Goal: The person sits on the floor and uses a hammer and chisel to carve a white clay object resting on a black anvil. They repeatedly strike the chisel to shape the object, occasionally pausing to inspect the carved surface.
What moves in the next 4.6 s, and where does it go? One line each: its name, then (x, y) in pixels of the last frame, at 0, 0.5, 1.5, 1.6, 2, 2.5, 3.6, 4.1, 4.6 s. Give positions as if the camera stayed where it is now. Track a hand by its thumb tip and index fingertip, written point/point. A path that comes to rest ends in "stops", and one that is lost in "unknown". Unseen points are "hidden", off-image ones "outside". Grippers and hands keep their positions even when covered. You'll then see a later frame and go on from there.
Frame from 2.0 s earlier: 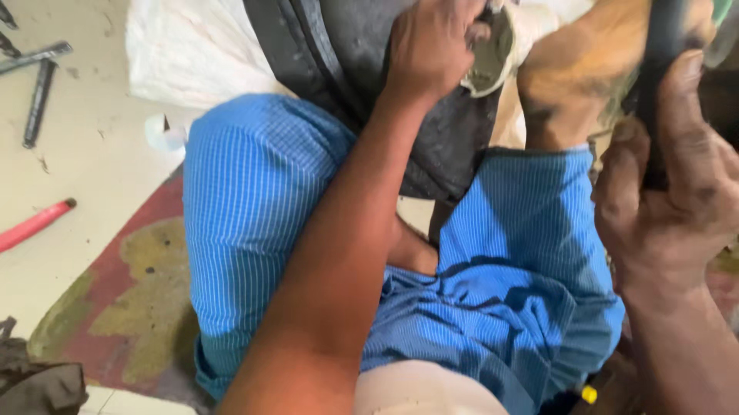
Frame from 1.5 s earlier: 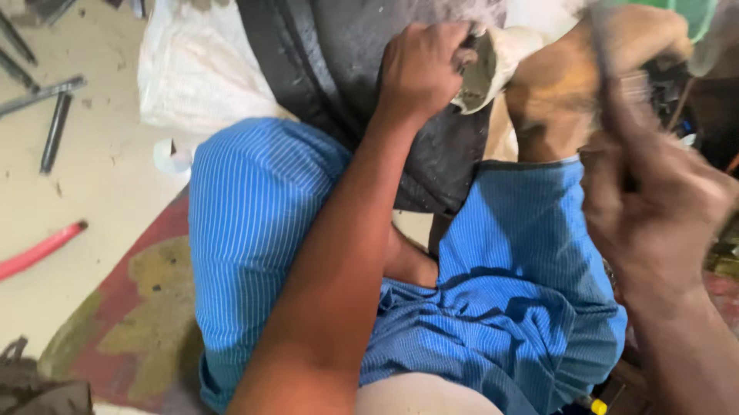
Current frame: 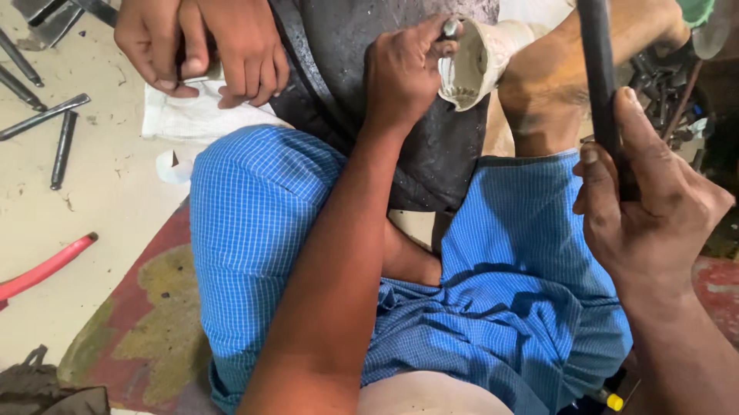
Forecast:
black-handled hammer: (600, 69) (514, 83) (547, 77) (620, 73) (599, 62) (530, 85) (544, 86) (532, 99) (569, 88)
small metal chisel: (448, 32) (455, 47) (452, 42) (461, 32) (466, 35) (449, 54) (452, 61) (454, 57) (463, 52)
left hand: (448, 35)/(461, 10) (452, 42)/(465, 26) (453, 49)/(455, 34) (453, 46)/(450, 28) (460, 48)/(457, 27) (460, 50)/(462, 26) (452, 63)/(452, 47) (453, 57)/(461, 45) (463, 55)/(467, 31)
right hand: (603, 147)/(630, 95) (564, 146)/(562, 107) (575, 153)/(576, 102) (610, 149)/(624, 97) (600, 148)/(598, 94) (583, 160)/(582, 101) (570, 163)/(574, 121) (567, 174)/(570, 120) (597, 169)/(612, 115)

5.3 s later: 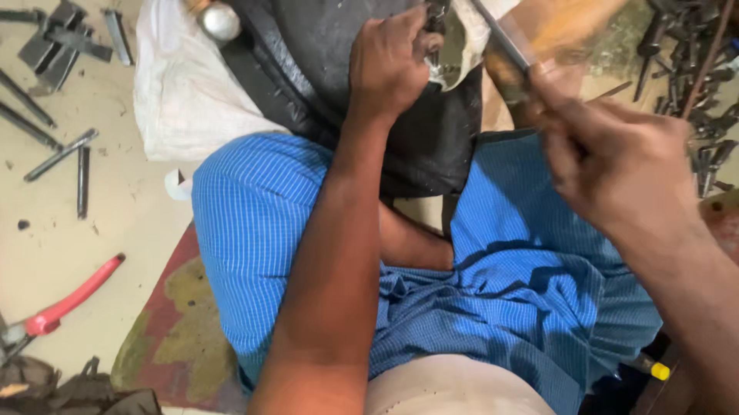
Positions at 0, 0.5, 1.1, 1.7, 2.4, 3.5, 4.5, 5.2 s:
black-handled hammer: (512, 52) (556, 68) (492, 85) (494, 81) (470, 71) (465, 304) (486, 389) outside
small metal chisel: (434, 25) (427, 39) (427, 49) (425, 47) (435, 37) (154, 177) (213, 298) (213, 298)
white bell-shaped carved object: (462, 44) (462, 44) (462, 44) (462, 44) (462, 44) (462, 44) (497, 47) (590, 139)
left hand: (432, 40)/(425, 15) (412, 47)/(421, 22) (423, 40)/(418, 28) (418, 44)/(409, 31) (431, 37)/(418, 15) (181, 186)/(163, 188) (531, 144)/(587, 74) outside
right hand: (557, 114)/(557, 65) (564, 151)/(587, 97) (532, 142)/(526, 90) (531, 130)/(523, 66) (528, 118)/(522, 63) (455, 309)/(454, 277) (488, 370)/(481, 344) (610, 366)/(635, 341)

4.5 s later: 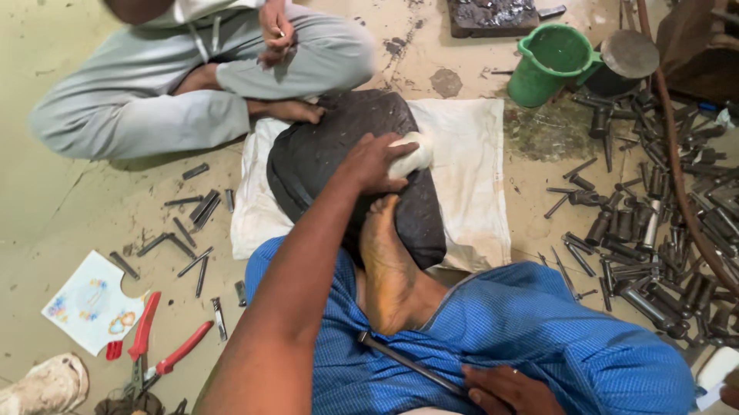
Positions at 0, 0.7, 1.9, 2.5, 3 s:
black-handled hammer: (418, 369) (429, 315) stops
white bell-shaped carved object: (410, 156) (449, 176) (494, 332) (498, 346) (486, 350)
left hand: (405, 189)/(414, 146) (468, 199)/(457, 153) (474, 292)/(522, 298) (476, 313)/(500, 322) (459, 308)/(495, 316)
right hand: (473, 395)/(463, 369) (521, 331)/(531, 300) (521, 371)/(590, 301) (542, 409)/(571, 310) outside/(566, 321)

